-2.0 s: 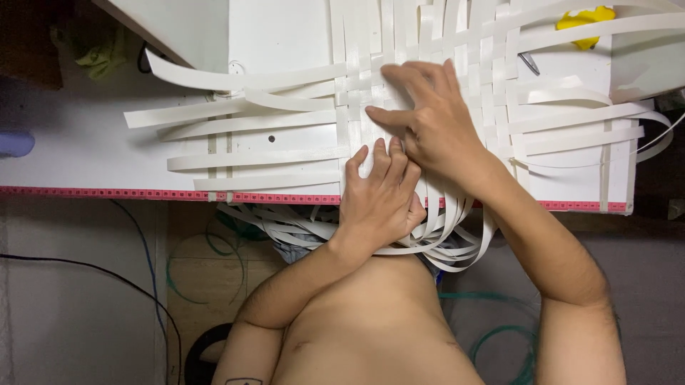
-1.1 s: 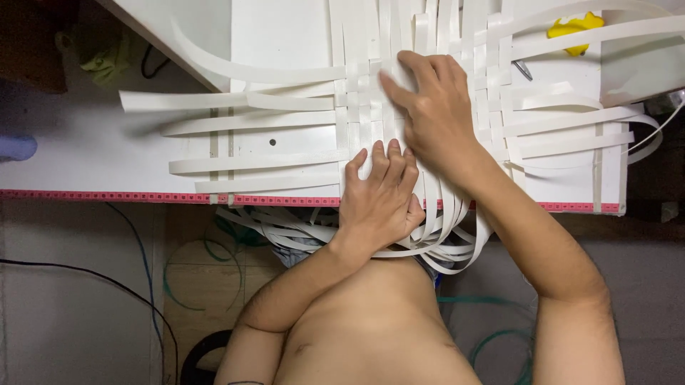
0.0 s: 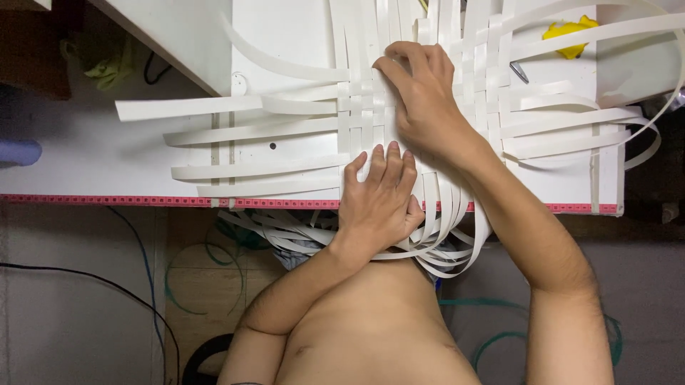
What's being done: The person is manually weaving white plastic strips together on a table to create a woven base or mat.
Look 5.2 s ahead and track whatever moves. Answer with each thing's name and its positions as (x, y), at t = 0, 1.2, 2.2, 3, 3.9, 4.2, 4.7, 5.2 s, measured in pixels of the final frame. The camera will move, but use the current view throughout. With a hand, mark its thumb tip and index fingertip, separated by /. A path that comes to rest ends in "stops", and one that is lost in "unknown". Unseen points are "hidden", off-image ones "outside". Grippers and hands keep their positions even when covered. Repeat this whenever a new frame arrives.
left hand: (408, 196)/(406, 153) (410, 191)/(425, 143) (410, 195)/(425, 145) (410, 190)/(424, 141) (416, 200)/(424, 176) (415, 199)/(424, 174) (415, 199)/(424, 173) (419, 203)/(426, 180)
right hand: (413, 89)/(378, 72) (436, 108)/(412, 81) (452, 133)/(421, 124) (439, 129)/(420, 112) (436, 154)/(415, 137) (441, 146)/(413, 129) (449, 174)/(426, 162) (445, 154)/(422, 140)

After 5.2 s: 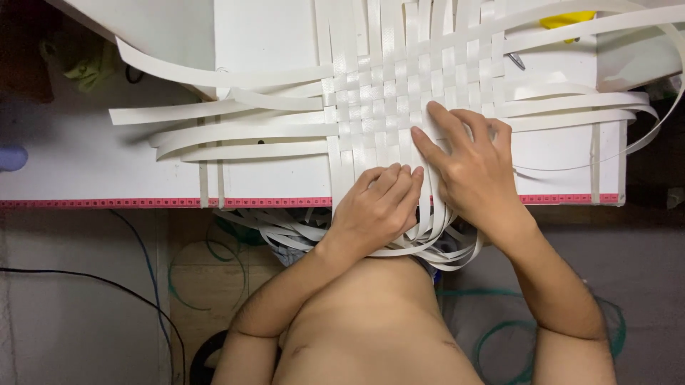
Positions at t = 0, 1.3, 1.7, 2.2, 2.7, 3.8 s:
left hand: (413, 199)/(420, 174) (408, 194)/(419, 167) (406, 194)/(419, 166) (408, 194)/(415, 173) (415, 194)/(436, 158) (414, 195)/(438, 155)
right hand: (439, 147)/(415, 133) (467, 95)/(437, 58) (464, 92)/(438, 64) (466, 91)/(439, 67) (490, 103)/(459, 73) (457, 124)/(428, 125)

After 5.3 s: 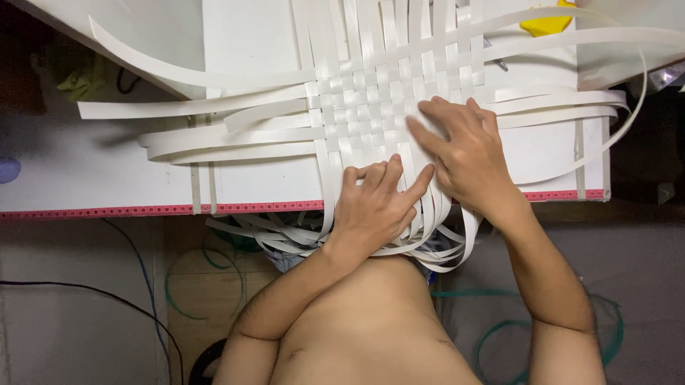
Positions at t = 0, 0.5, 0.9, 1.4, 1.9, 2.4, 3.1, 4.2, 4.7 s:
right hand: (435, 140)/(403, 134) (431, 142)/(406, 135) (421, 144)/(400, 141) (437, 137)/(409, 126) (434, 129)/(400, 110) (438, 117)/(407, 96) (439, 115)/(406, 92) (438, 103)/(420, 64) (434, 90)/(410, 64)

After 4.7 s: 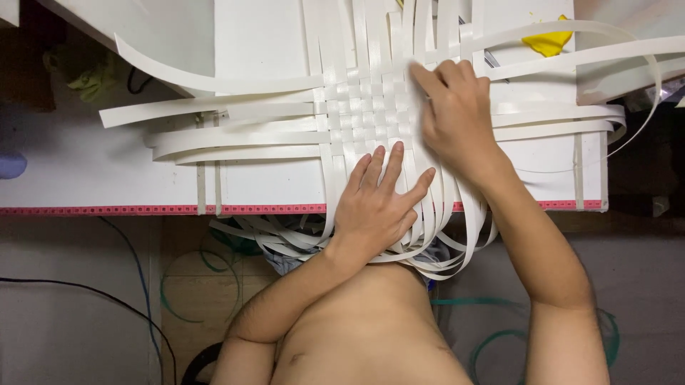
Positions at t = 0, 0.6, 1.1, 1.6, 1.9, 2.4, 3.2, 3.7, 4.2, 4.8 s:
left hand: (410, 201)/(432, 171) (410, 199)/(431, 169) (408, 200)/(426, 173) (411, 200)/(423, 176) (407, 198)/(413, 188) (409, 197)/(433, 170) (408, 197)/(435, 168) (408, 196)/(434, 168) (382, 188)/(404, 169) (289, 196)/(308, 185)
right hand: (438, 99)/(415, 73) (431, 95)/(408, 73) (394, 106)/(368, 67) (396, 107)/(359, 82) (395, 125)/(366, 96) (456, 173)/(433, 150) (477, 176)/(450, 151) (478, 177)/(452, 142) (479, 176)/(451, 143) (499, 194)/(474, 181)

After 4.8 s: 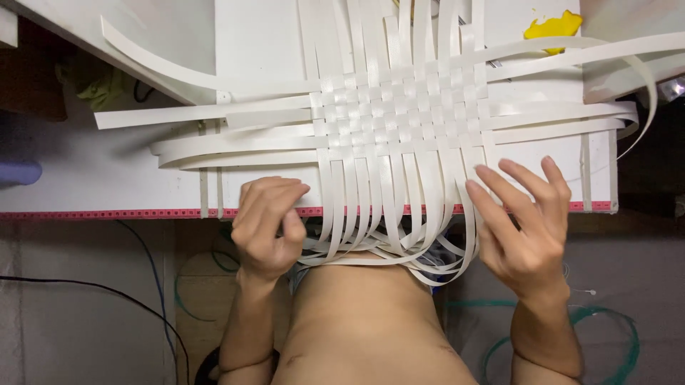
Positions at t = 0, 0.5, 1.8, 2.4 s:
left hand: (285, 202)/(304, 191) (287, 204)/(297, 201) (310, 201)/(309, 202) (304, 200)/(307, 202)
right hand: (497, 199)/(472, 185) (564, 193)/(535, 174) (546, 193)/(536, 176) (543, 197)/(525, 181)

